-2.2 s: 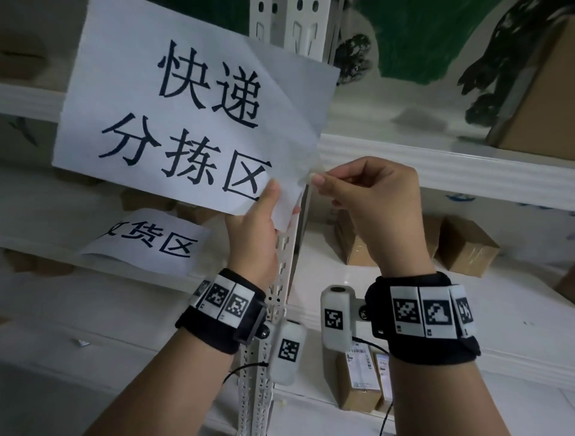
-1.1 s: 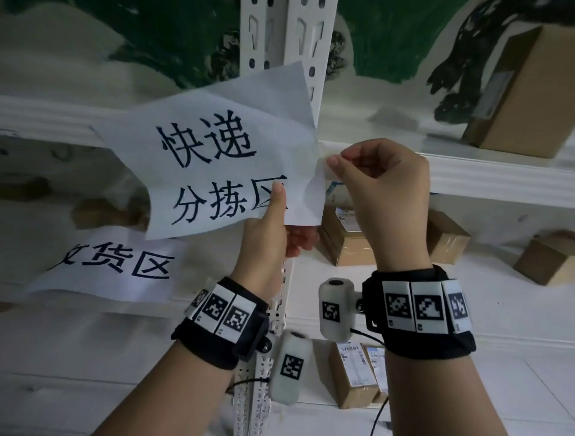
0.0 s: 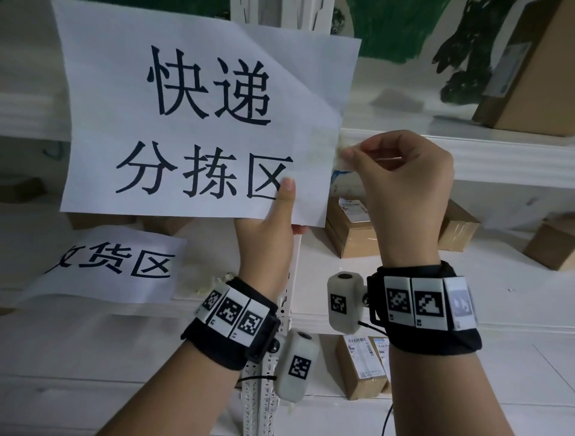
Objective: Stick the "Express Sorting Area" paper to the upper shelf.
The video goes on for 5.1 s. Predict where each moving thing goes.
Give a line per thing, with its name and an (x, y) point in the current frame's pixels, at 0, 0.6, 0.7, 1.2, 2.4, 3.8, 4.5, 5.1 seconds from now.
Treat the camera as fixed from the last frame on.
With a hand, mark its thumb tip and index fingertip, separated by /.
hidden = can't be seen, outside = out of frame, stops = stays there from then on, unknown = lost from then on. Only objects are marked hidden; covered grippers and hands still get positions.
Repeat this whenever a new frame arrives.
white paper sign printed 快递分拣区 (Express Sorting Area): (207, 121) (216, 124) (216, 125) (221, 122) (215, 129) (201, 139) (213, 142) (198, 126)
left hand: (288, 178)/(273, 169) (290, 178)/(289, 180) (289, 178)/(287, 178) (279, 183)/(297, 209) (253, 190)/(287, 220) (252, 198)/(267, 187) (94, 159)/(69, 138) (21, 116)/(32, 125)
right hand: (350, 146)/(363, 147) (333, 137)/(379, 115) (309, 141)/(356, 119) (348, 133)/(359, 125) (343, 143)/(360, 131) (286, 220)/(290, 191) (113, 200)/(110, 150) (94, 205)/(92, 127)

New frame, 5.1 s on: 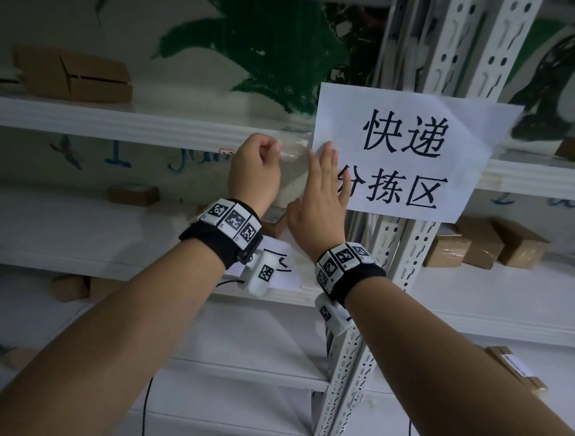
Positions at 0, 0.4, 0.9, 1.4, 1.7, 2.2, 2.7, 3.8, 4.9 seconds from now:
white paper sign printed 快递分拣区 (Express Sorting Area): (404, 156) (401, 159) (400, 160) (400, 160) (400, 158) (396, 161) stops
left hand: (275, 144)/(278, 150) (279, 146)/(264, 146) (274, 145)/(269, 131) (271, 138)/(272, 125) (293, 148)/(273, 127) (355, 165)/(357, 124) (358, 162)/(354, 123) (381, 141)/(346, 108) (313, 157)/(290, 133)
right hand: (303, 206)/(317, 153) (302, 205)/(317, 153) (284, 192)/(312, 146) (292, 195)/(309, 142) (303, 200)/(305, 143) (368, 160)/(375, 115) (396, 162)/(411, 125) (414, 151)/(465, 110) (454, 181)/(510, 159)

